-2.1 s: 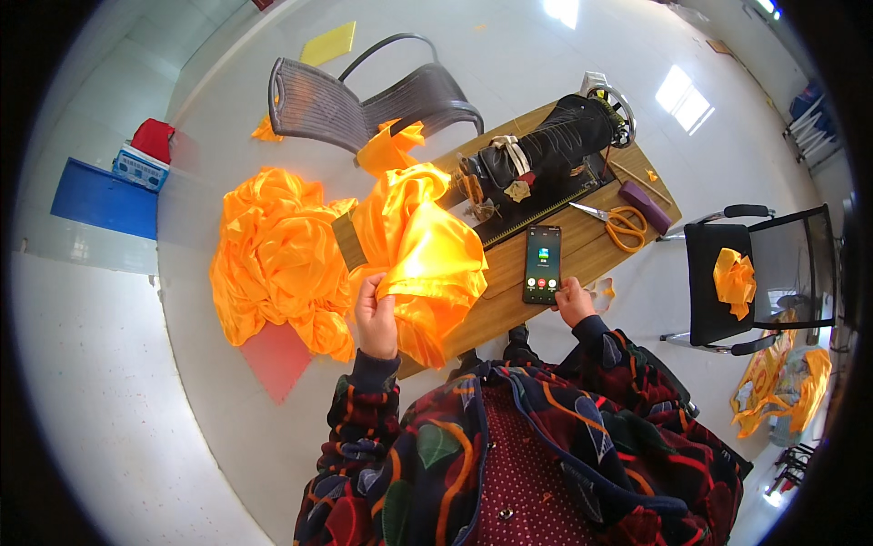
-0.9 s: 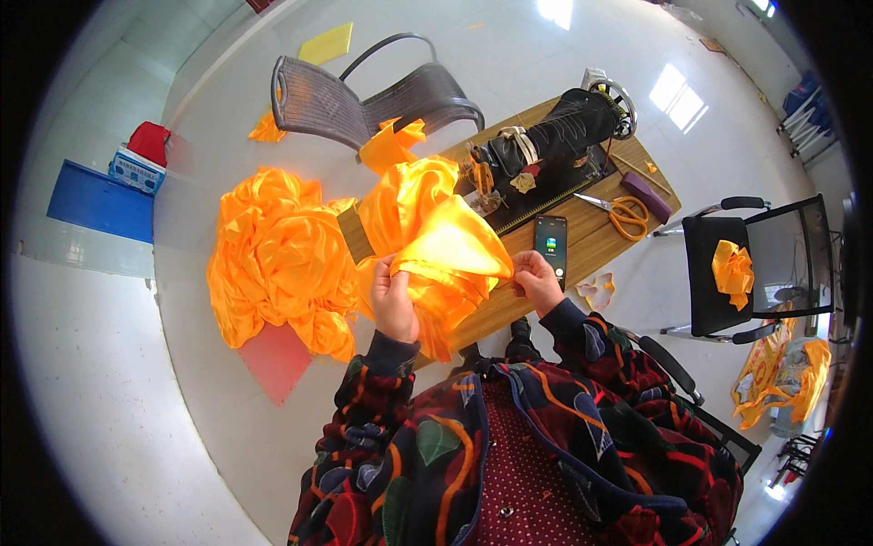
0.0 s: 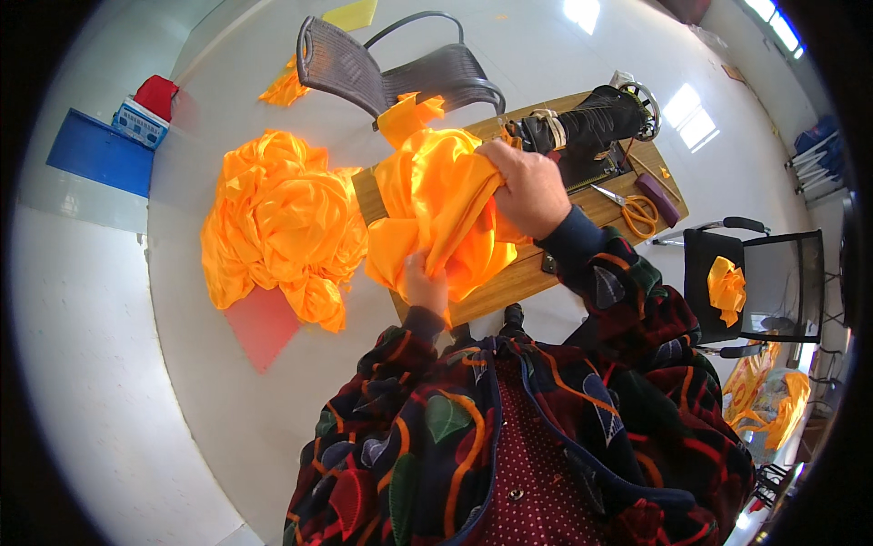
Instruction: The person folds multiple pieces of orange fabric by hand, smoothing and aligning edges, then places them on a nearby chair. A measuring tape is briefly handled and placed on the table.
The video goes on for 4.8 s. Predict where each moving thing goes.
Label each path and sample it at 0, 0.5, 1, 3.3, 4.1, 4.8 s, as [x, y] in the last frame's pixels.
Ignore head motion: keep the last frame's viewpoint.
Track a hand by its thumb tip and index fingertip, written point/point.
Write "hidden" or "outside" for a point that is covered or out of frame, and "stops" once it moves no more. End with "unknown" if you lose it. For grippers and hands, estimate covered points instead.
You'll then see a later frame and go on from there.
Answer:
orange satin fabric piece: [443, 216] [425, 189] [403, 179] [534, 97] [414, 133] [428, 252]
left hand: [439, 263]/[431, 253] [307, 263]/[303, 250] [293, 245]/[303, 234] [367, 232]/[362, 230] [260, 258]/[254, 251] [259, 325]/[271, 318]
right hand: [502, 175]/[485, 155] [525, 73]/[498, 50] outside unknown

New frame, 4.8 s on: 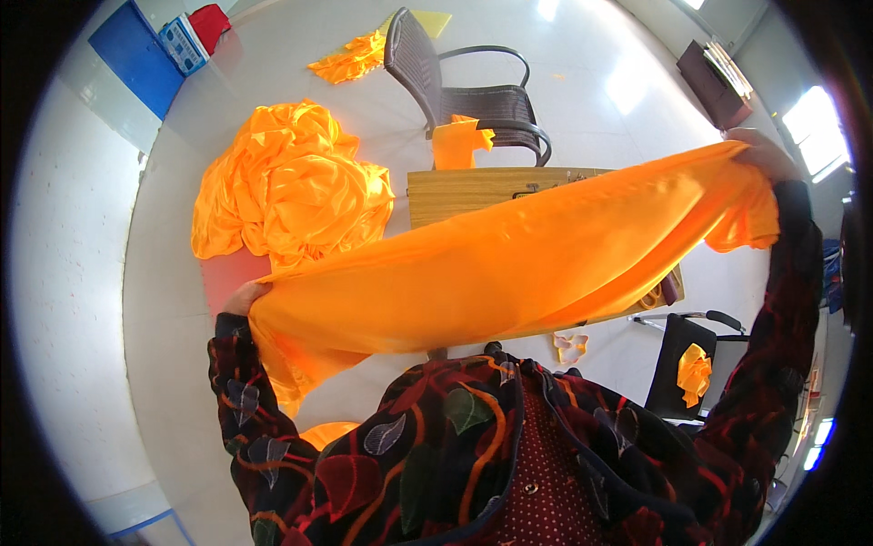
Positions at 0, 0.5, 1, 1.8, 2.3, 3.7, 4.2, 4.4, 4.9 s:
orange satin fabric piece: [511, 262] [489, 279] [476, 278] [470, 276] [461, 292] [474, 233] [479, 230] [468, 238] [426, 140]
left hand: [268, 284]/[281, 282] [346, 277]/[364, 279] [449, 282]/[461, 283] [448, 309]/[450, 299] [447, 333]/[447, 313] [459, 276]/[438, 220] [478, 254]/[477, 244] [450, 262]/[453, 248] [301, 46]/[312, 42]
right hand: [733, 157]/[724, 153] [619, 216]/[613, 214] [465, 308]/[470, 295] [461, 334]/[460, 329] [457, 256]/[452, 219] [533, 194]/[527, 180] [525, 265]/[518, 210] [525, 269]/[521, 250] [566, 73]/[566, 61]

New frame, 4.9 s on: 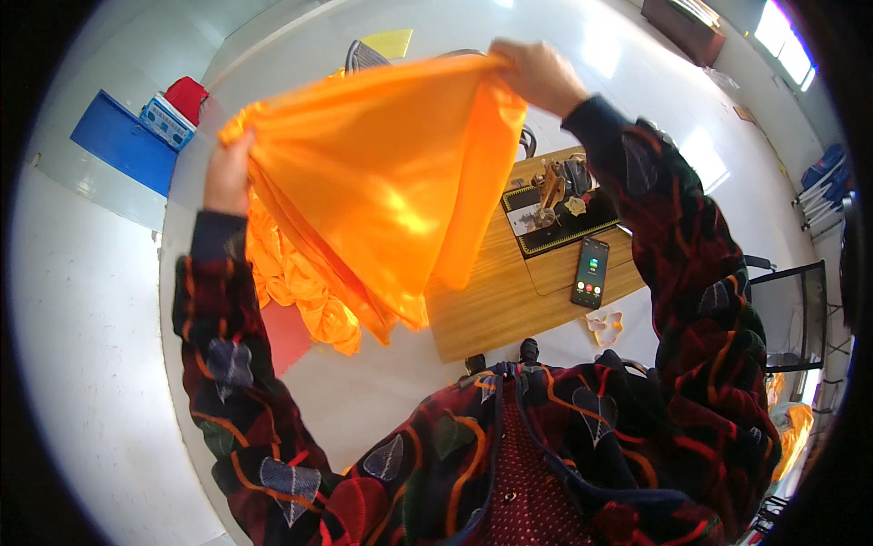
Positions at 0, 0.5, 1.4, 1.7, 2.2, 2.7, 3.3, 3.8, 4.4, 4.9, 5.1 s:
orange satin fabric piece: [382, 177] [405, 136] [469, 265] [469, 264] [465, 190] [424, 117] [429, 64] [422, 136] [374, 51] [311, 142] [280, 164]
left hand: [249, 127]/[259, 118] [225, 141]/[250, 117] [372, 285]/[378, 276] [367, 278]/[373, 270] [290, 196]/[299, 186] [193, 100]/[216, 85] [191, 49]/[211, 35] [249, 63]/[255, 59] [181, 49]/[191, 43] [137, 126]/[145, 116] [105, 179]/[111, 165]
right hand: [497, 69]/[494, 56] [574, 86]/[567, 74] [534, 313]/[518, 321] [517, 305]/[500, 309] [578, 137]/[563, 128] outside outside outside outside [397, 2]/[390, 4] [361, 24]/[356, 25]

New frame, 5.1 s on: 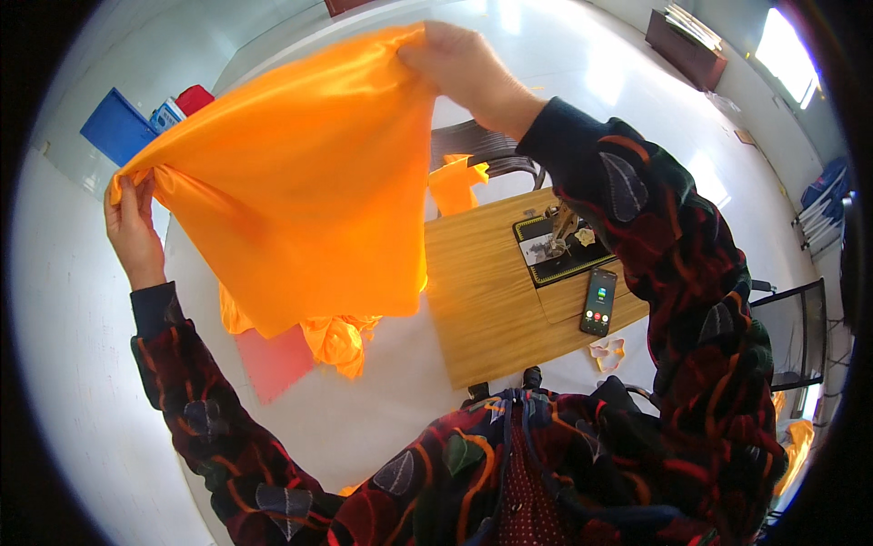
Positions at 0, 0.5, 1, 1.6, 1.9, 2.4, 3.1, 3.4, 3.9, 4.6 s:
orange satin fabric piece: [311, 184] [354, 195] [489, 240] [507, 295] [502, 314] [503, 313] [501, 326] [499, 324] [495, 336] [518, 317]
left hand: [123, 179]/[129, 165] [74, 246]/[91, 216] [312, 161]/[321, 161] [397, 342]/[410, 331] [416, 324]/[408, 314] [444, 313]/[436, 304] [446, 324]/[444, 316] [438, 314]/[417, 300] [496, 325]/[512, 283] [455, 345]/[463, 328]
right hand: [404, 51]/[396, 51] outside [590, 93]/[580, 89] [608, 317]/[604, 310] [595, 329]/[595, 323] [555, 311]/[565, 307] [552, 322]/[553, 315] [554, 317]/[551, 311] [521, 364]/[527, 356] [569, 333]/[566, 324]

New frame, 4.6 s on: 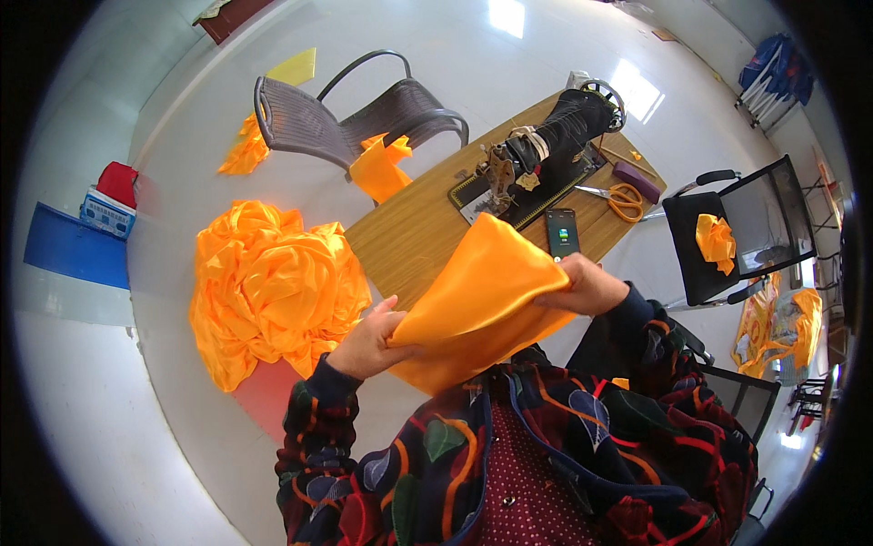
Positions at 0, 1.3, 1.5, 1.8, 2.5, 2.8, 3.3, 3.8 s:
orange satin fabric piece: [477, 303] [574, 371] [602, 367] [535, 387] [513, 422] [619, 457] [651, 400] [656, 399]
orange satin fabric piece: [621, 384] [621, 384] [621, 384] [621, 384] [621, 384] [621, 384] [621, 384] [614, 451]
left hand: [423, 351]/[425, 330] [466, 405]/[464, 387] [461, 381]/[458, 369] [408, 321]/[414, 310] [468, 305]/[471, 318] [486, 332]/[484, 342] [493, 386]/[490, 388] [517, 395]/[510, 396]
right hand: [540, 302]/[533, 291] [472, 387]/[459, 381] [502, 361]/[475, 346] [495, 390]/[482, 351] [493, 416]/[496, 395] [559, 423]/[569, 407] [604, 400]/[610, 398] [617, 479]/[608, 501]

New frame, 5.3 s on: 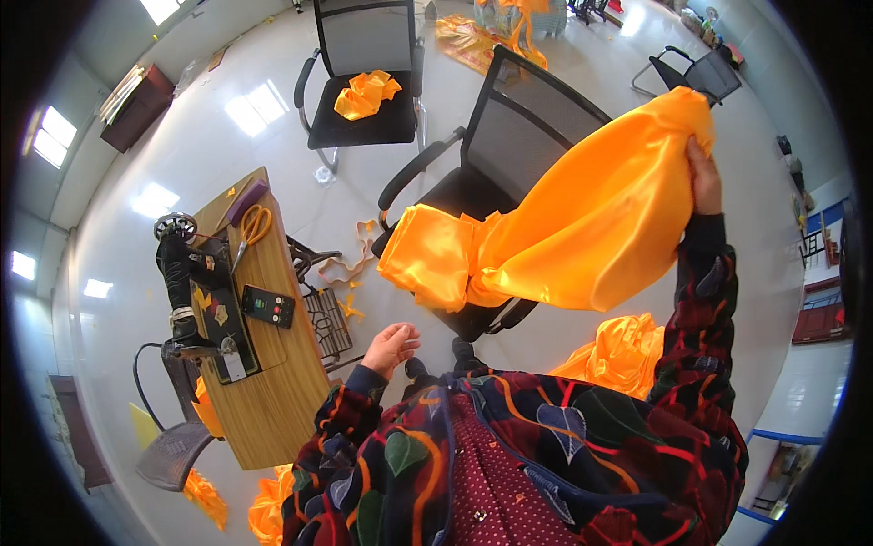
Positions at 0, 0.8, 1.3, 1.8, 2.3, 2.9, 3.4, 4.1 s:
orange satin fabric piece: [600, 212] [709, 211] [601, 246] [444, 293] [441, 280] [452, 296] [462, 289] [444, 277]
left hand: [404, 327]/[412, 327] [545, 251]/[533, 167] [530, 371]/[549, 357] [417, 266]/[442, 250] [440, 271]/[452, 258] [386, 281]/[406, 274] [386, 295]/[403, 283] [283, 286]/[299, 273]

